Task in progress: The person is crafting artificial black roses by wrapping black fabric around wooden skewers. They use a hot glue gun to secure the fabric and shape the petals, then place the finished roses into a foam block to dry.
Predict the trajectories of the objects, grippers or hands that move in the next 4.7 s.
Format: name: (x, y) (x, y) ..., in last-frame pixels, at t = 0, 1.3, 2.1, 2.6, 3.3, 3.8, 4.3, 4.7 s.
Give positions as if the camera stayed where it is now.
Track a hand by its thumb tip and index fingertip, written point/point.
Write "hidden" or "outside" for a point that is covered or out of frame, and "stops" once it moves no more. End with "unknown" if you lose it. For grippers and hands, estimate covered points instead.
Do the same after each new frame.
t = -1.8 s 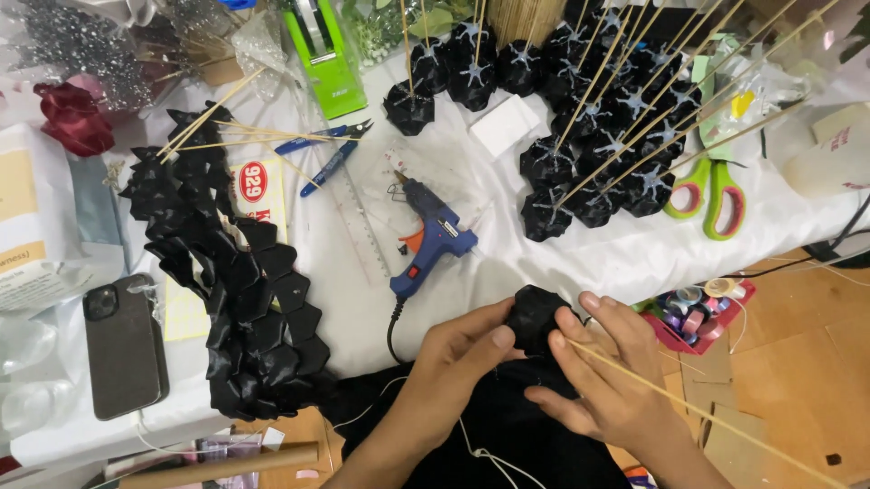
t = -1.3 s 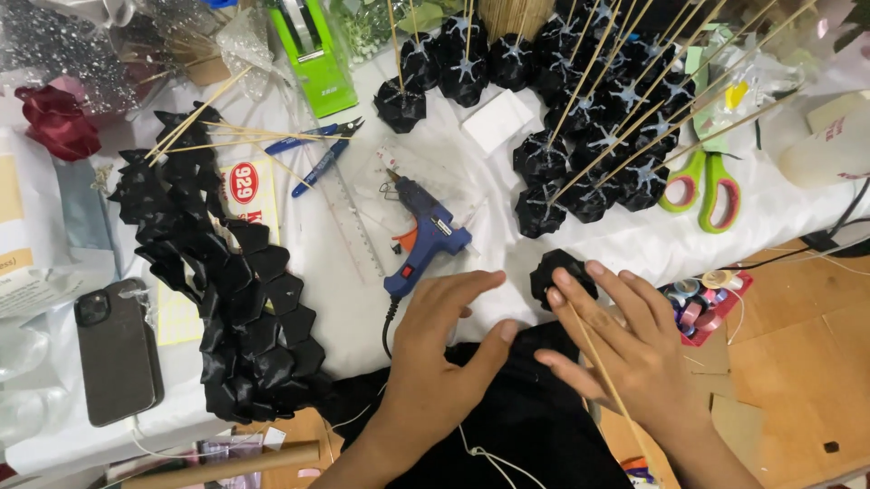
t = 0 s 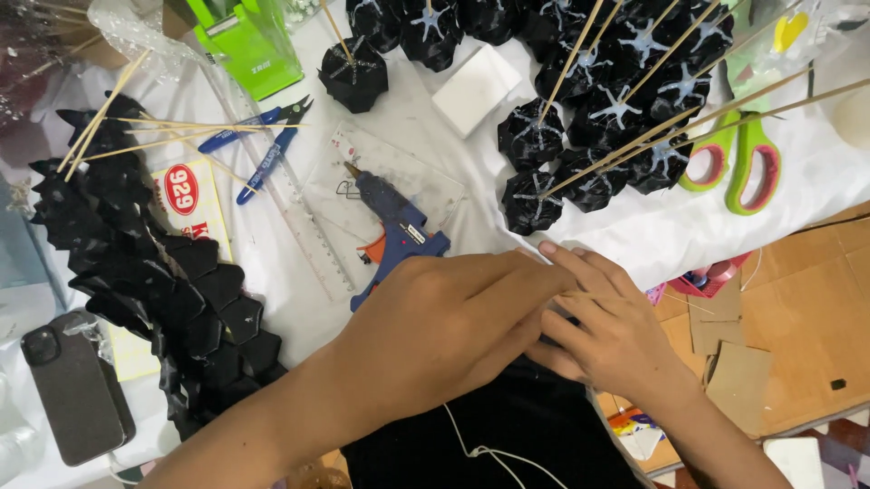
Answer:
black fabric rose on a wooden skewer: hidden (512, 283) (504, 281) (504, 283) (536, 288) (564, 308) (648, 292) (637, 298)
left hand: (535, 302)/(550, 294) (539, 327)/(570, 315) (518, 335)/(586, 303) (526, 329)/(583, 303) (526, 397)/(577, 362) outside (496, 410)/(539, 380) (540, 381)/(577, 390)
right hand: (522, 329)/(545, 317) (525, 348)/(547, 320) (518, 333)/(513, 290) (528, 353)/(533, 305) (558, 335)/(590, 265) (593, 315)/(589, 256) (648, 341)/(730, 273) (608, 329)/(716, 256)

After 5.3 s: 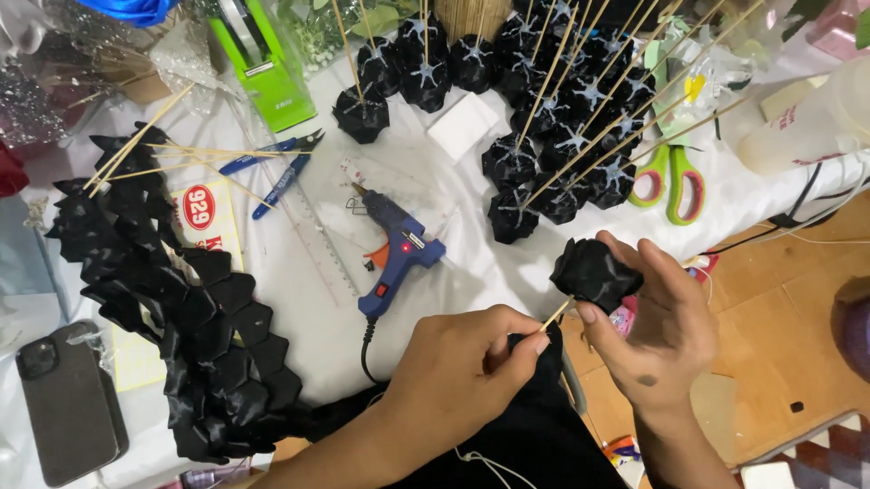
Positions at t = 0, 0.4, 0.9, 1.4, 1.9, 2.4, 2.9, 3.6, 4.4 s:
black fabric rose on a wooden skewer: (594, 274) (580, 267) (575, 268) (580, 265) (577, 260) (561, 260) (515, 281) (527, 297) (538, 309)
left hand: (536, 344)/(536, 344) (528, 336)/(515, 343) (524, 336)/(515, 340) (526, 342)/(517, 356) (524, 339)/(514, 343) (523, 341)/(515, 330) (538, 312)/(545, 303) (536, 278)/(521, 302) (546, 248)/(551, 265)
right hand: (579, 309)/(645, 248) (571, 308)/(629, 249) (568, 298)/(618, 245) (569, 290)/(614, 234) (571, 287)/(614, 235) (559, 287)/(594, 237) (532, 306)/(546, 246) (510, 342)/(522, 307) (506, 350)/(538, 294)

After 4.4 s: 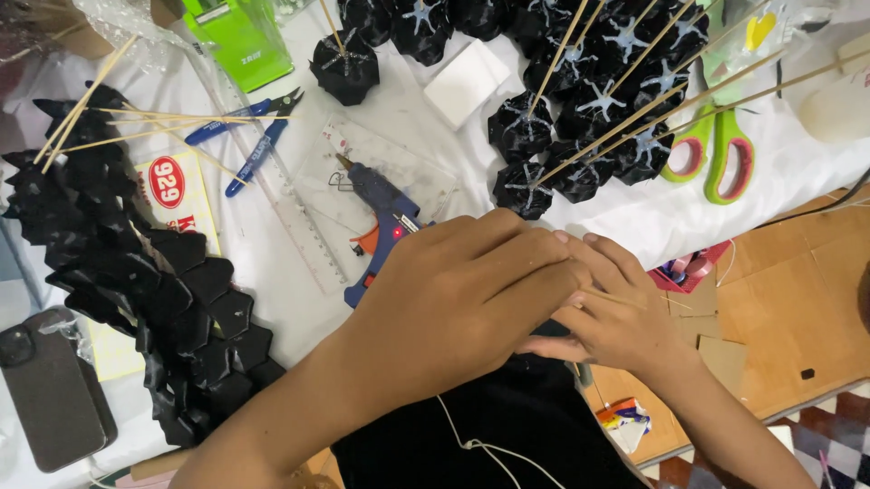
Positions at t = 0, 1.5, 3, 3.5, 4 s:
black fabric rose on a wooden skewer: (544, 315) (543, 316) hidden (543, 307) (527, 267)
left hand: (557, 260)/(562, 279) (556, 265)/(558, 286) (563, 289)/(591, 270) (559, 304)/(571, 292) (561, 304)/(571, 291)
right hand: (508, 346)/(546, 286) (516, 353)/(555, 288) (521, 371)/(538, 289) (512, 355)/(541, 276) (524, 343)/(551, 289)

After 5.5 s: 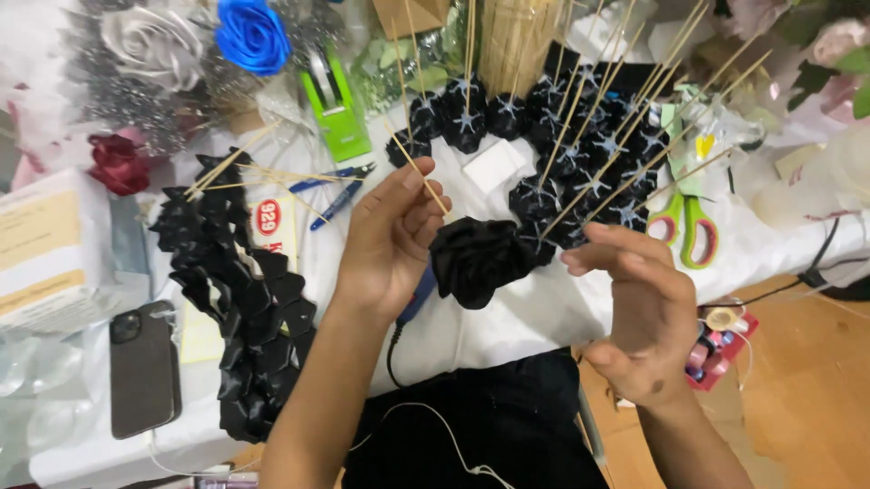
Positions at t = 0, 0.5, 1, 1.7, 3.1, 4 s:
black fabric rose on a wooden skewer: (478, 261) (475, 280) (509, 311) hidden hidden hidden
left hand: (418, 179)/(430, 168) (419, 200)/(434, 191) (417, 221)/(427, 209) (553, 285)/(560, 285) (541, 292)/(548, 288) (547, 302)/(559, 294)
right hand: (595, 349)/(622, 258) (480, 311)/(476, 211) (528, 349)/(512, 241) (527, 373)/(554, 327) (518, 376)/(548, 330) (563, 421)/(551, 334)

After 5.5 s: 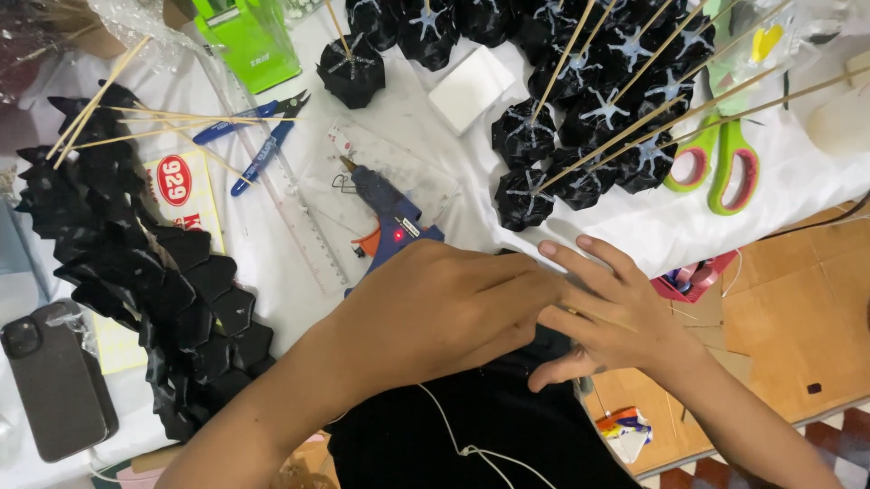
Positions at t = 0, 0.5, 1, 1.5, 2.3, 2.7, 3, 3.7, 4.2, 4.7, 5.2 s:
black fabric rose on a wooden skewer: hidden hidden (515, 276) hidden hidden (444, 211) (455, 338) (425, 333) (555, 361) (499, 399) (423, 392)
left hand: (522, 302)/(532, 303) (526, 298)/(539, 303) (521, 303)/(543, 306) (526, 303)/(547, 297) (537, 297)/(537, 297) (328, 111)/(346, 70) (346, 181)/(375, 122) (352, 218)/(373, 171) (481, 232)/(492, 194) (407, 481)/(444, 326) (246, 451)/(409, 335)
right hand: (525, 399)/(550, 315) (528, 399)/(554, 314) (522, 393)/(520, 296) (550, 415)/(558, 311) (558, 416)/(562, 318) (581, 389)/(677, 252) outside/(519, 261) outside/(458, 291) (521, 371)/(513, 310) (501, 416)/(461, 325) (418, 380)/(391, 334)

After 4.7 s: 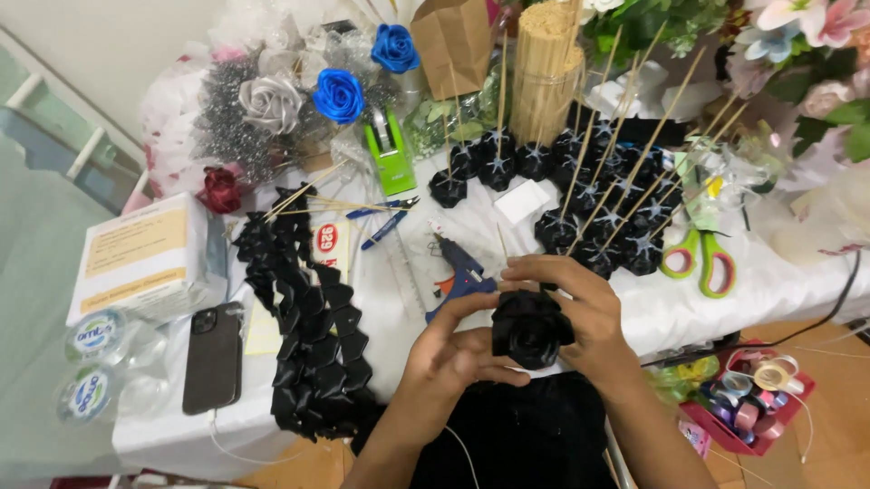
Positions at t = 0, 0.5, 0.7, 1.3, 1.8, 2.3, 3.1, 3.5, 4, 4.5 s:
black fabric rose on a wooden skewer: (530, 327) (483, 333) (480, 338) (503, 347) (492, 341) (505, 337) (567, 301) (561, 292) (553, 299) (540, 296)
left hand: (475, 352)/(499, 299) (388, 331)/(475, 311) (393, 319)/(482, 312) (401, 317)/(499, 321) (396, 312)/(499, 310) (399, 308)/(512, 312) (592, 389)/(582, 286) (589, 388)/(580, 288) (584, 386)/(573, 303) (575, 377)/(563, 295)
right hand: (530, 319)/(510, 290) (482, 319)/(466, 303) (479, 322)/(465, 306) (479, 361)/(464, 307) (513, 308)/(498, 278) (499, 419)/(487, 349) (625, 307)/(643, 257) (578, 288)/(578, 269) (582, 314)/(579, 301) (570, 300)/(561, 285)

